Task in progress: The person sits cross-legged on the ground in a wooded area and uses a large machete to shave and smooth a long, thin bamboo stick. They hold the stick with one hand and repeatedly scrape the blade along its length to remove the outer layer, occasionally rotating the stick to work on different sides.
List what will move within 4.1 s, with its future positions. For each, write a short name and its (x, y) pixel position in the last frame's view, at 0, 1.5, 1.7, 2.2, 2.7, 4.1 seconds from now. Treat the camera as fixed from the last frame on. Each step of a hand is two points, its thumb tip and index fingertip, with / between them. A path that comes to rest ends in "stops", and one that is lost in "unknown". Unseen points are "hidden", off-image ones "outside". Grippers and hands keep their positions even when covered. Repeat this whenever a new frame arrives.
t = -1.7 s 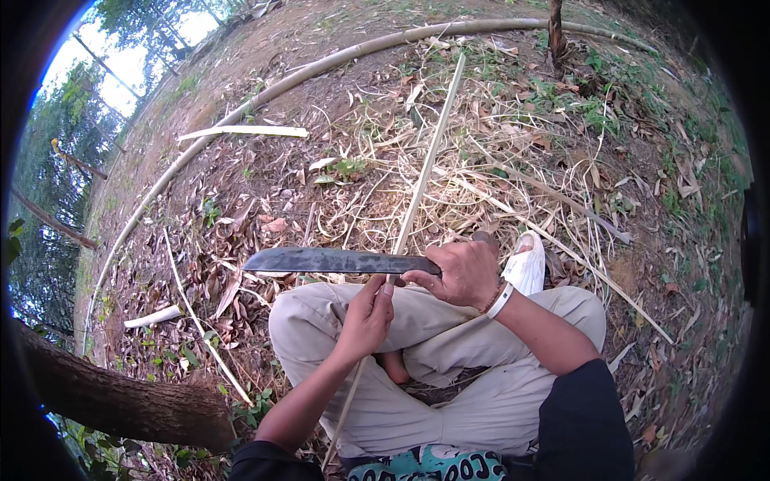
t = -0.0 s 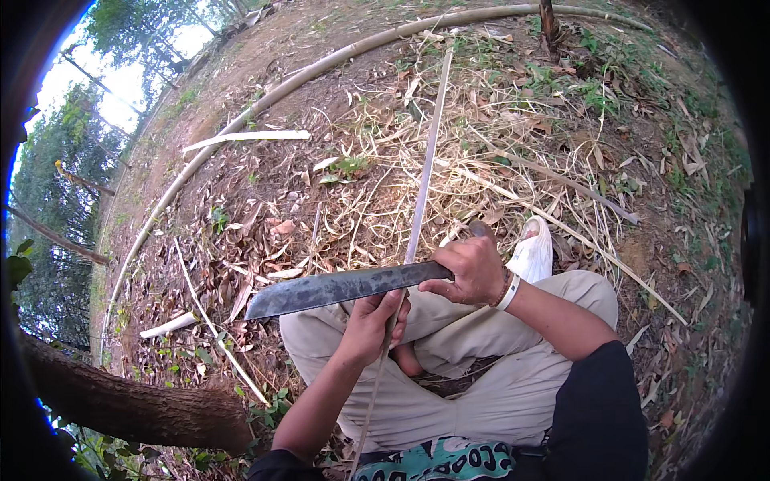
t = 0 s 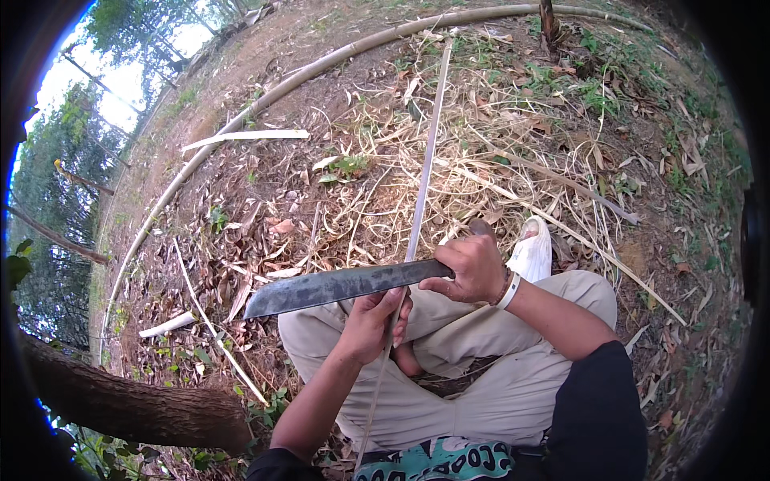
large machete: (361, 283) (458, 162) (462, 180) (390, 251) (392, 234) (363, 253)
long thin bamboo stick: (413, 243) (363, 299) (356, 309) (383, 286) (374, 280) (406, 214)
left hand: (397, 285)/(403, 296) (308, 422)/(322, 435) (297, 430)/(303, 445) (334, 394)/(336, 418) (332, 395)/(333, 416) (395, 248)/(400, 244)
right hand: (418, 289)/(449, 267) (497, 176)/(517, 173) (499, 187)/(521, 185) (450, 240)/(473, 223) (449, 224)/(474, 217) (424, 261)/(450, 240)

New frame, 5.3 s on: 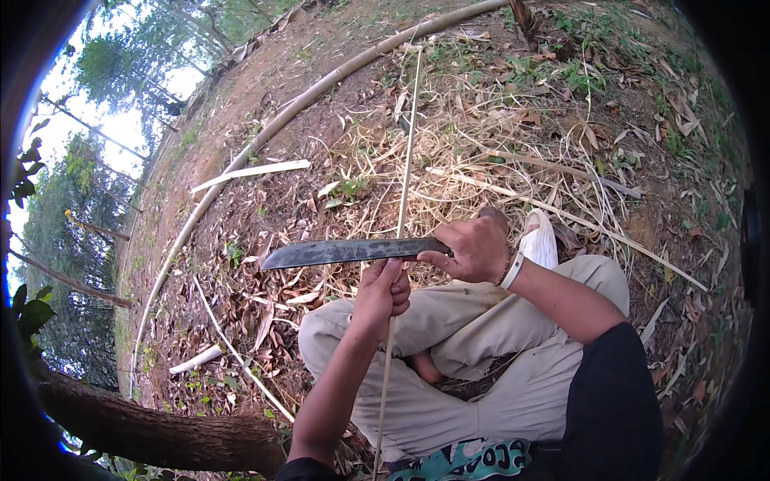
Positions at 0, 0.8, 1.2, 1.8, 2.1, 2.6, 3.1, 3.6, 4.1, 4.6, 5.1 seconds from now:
large machete: (367, 249) (442, 151) (423, 128) (406, 192) (421, 159) (490, 111) (363, 233) (380, 216) (407, 139) (376, 205) (434, 118)
long thin bamboo stick: (401, 228) (391, 298) (365, 285) (370, 285) (375, 290) (353, 290) (391, 222) (405, 238) (376, 267) (402, 244) (416, 259)
left hand: (394, 257)/(408, 266) (356, 412)/(363, 415) (340, 414)/(346, 422) (345, 411)/(346, 416) (348, 422)/(347, 427) (342, 420)/(351, 428) (384, 254)/(397, 266) (393, 272)/(402, 291) (369, 309)/(384, 313) (398, 291)/(407, 292) (395, 316)/(407, 328)
right hand: (423, 256)/(452, 247) (483, 163)/(508, 167) (464, 168)/(479, 183) (453, 207)/(481, 205) (458, 197)/(486, 200) (507, 137)/(520, 164) (427, 243)/(454, 237) (437, 232)/(462, 221) (458, 183)/(471, 199) (432, 228)/(460, 225) (466, 168)/(482, 184)

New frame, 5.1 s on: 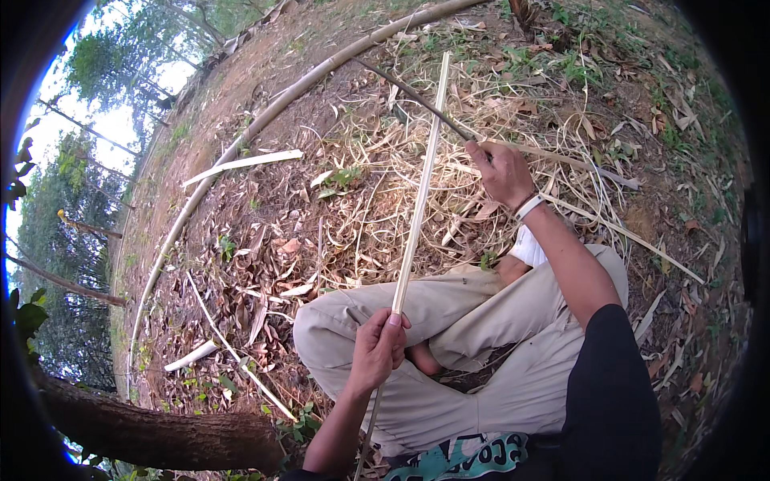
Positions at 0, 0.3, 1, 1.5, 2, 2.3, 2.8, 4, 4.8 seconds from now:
large machete: (427, 106) (371, 209) (369, 227) (411, 158) (388, 238) (477, 100) (350, 248) (369, 245) (436, 116)
long thin bamboo stick: (410, 250) (385, 244) (381, 255) (375, 282) (384, 293) (365, 283) (390, 221) (390, 259) (401, 274)
left hand: (390, 309)/(403, 321) (376, 305)/(387, 321) (370, 317)/(378, 338) (349, 386)/(355, 406) (352, 409)/(358, 427) (349, 396)/(362, 411) (395, 270)/(400, 249) (391, 323)/(389, 314) (362, 398)/(361, 390)
right hand: (460, 157)/(476, 173) (429, 220)/(454, 215) (430, 219)/(456, 218) (450, 183)/(473, 187) (439, 222)/(465, 214) (498, 129)/(506, 154) (409, 259)/(435, 247) (423, 230)/(447, 223) (461, 156)/(482, 176)

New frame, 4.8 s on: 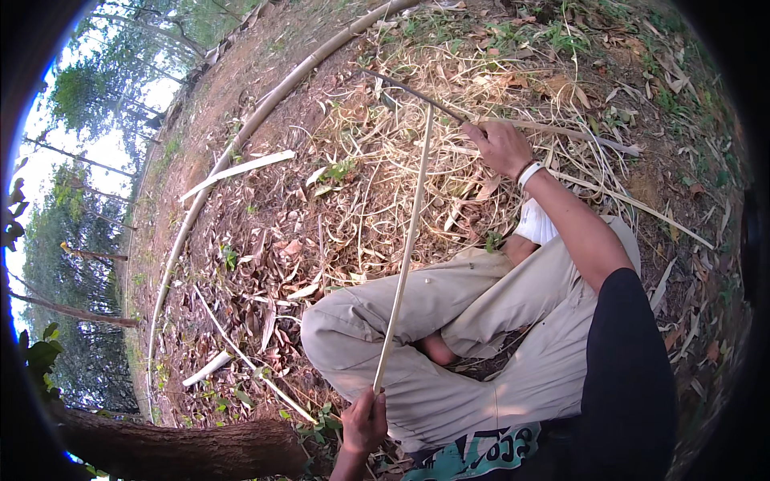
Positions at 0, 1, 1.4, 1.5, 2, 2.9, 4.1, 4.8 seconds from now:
large machete: (423, 99) (369, 203) (349, 283) (352, 280) (354, 225) (379, 151) (362, 287) (338, 289)
long thin bamboo stick: (405, 265) (385, 230) (398, 217) (402, 212) (389, 197) (409, 233) (384, 233) (390, 227)
left hand: (377, 396)/(376, 388) (385, 258)/(398, 249) (388, 251)/(399, 241) (394, 253)/(403, 243) (387, 257)/(394, 234) (415, 296)/(423, 265) (386, 281)/(395, 289) (385, 271)/(394, 288)
right hand: (455, 136)/(478, 156) (427, 210)/(456, 206) (416, 273)/(435, 248) (416, 270)/(435, 245) (422, 228)/(450, 214) (435, 177)/(459, 186) (415, 280)/(445, 253) (394, 283)/(424, 261)

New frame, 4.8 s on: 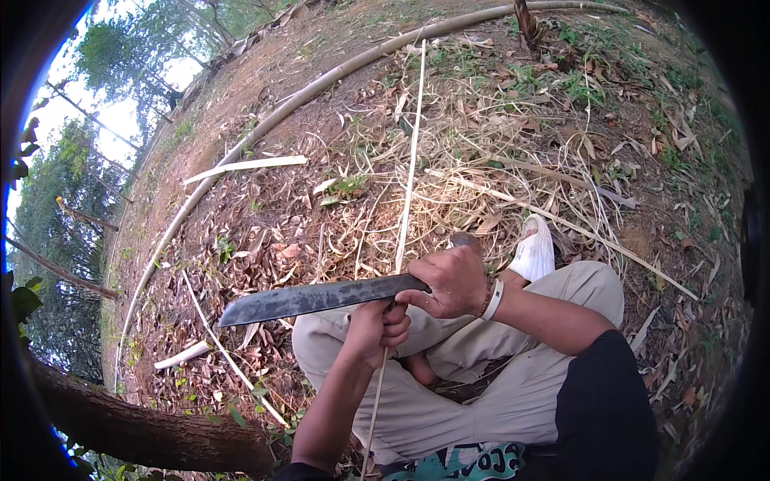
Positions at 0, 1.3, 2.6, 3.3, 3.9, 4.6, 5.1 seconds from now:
large machete: (343, 293) (362, 284) (486, 122) (402, 195) (403, 230) (397, 226) (405, 228)
long thin bamboo stick: (402, 243) (379, 266) (331, 290) (408, 206) (427, 217) (432, 216) (422, 212)
left hand: (390, 283)/(396, 301) (367, 337)/(371, 360) (335, 386)/(343, 398) (401, 210)/(418, 213) (419, 237)/(424, 241) (423, 241)/(430, 252) (420, 238)/(426, 254)
right hand: (398, 296)/(428, 280) (421, 274)/(445, 263) (493, 162)/(501, 174) (467, 217)/(477, 213) (453, 238)/(462, 233) (453, 240)/(459, 236) (457, 234)/(466, 230)

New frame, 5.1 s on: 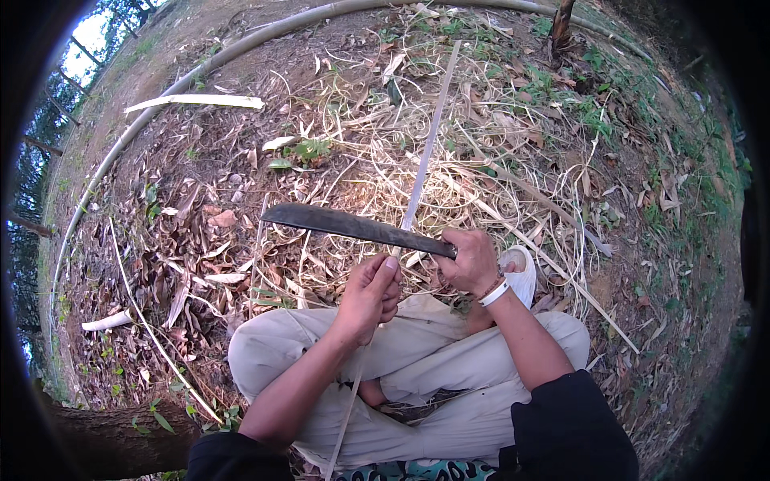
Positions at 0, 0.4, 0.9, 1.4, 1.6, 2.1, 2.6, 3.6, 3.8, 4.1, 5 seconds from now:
large machete: (373, 231) (372, 249) (355, 256) (459, 153) (393, 185) (457, 151) (375, 210) (443, 146) (372, 201) (360, 223) (387, 231)
long thin bamboo stick: (405, 226) (406, 235) (404, 241) (406, 258) (396, 257) (371, 282) (358, 292) (375, 211) (414, 198) (427, 214) (382, 274)
left hand: (397, 259)/(399, 281) (394, 263)/(398, 284) (395, 264)/(398, 285) (374, 298)/(368, 326) (356, 320)/(349, 346) (309, 382)/(309, 406) (297, 409)/(299, 429) (360, 251)/(368, 255) (395, 221)/(402, 228) (411, 225)/(417, 240) (360, 331)/(362, 355)
right hand: (436, 254)/(447, 252) (442, 258)/(450, 251) (433, 247)/(446, 247) (489, 206)/(498, 207) (464, 228)/(475, 226) (489, 207)/(498, 209) (456, 226)/(463, 220) (476, 210)/(481, 214) (441, 236)/(450, 236) (437, 243)/(445, 241) (457, 230)/(467, 220)

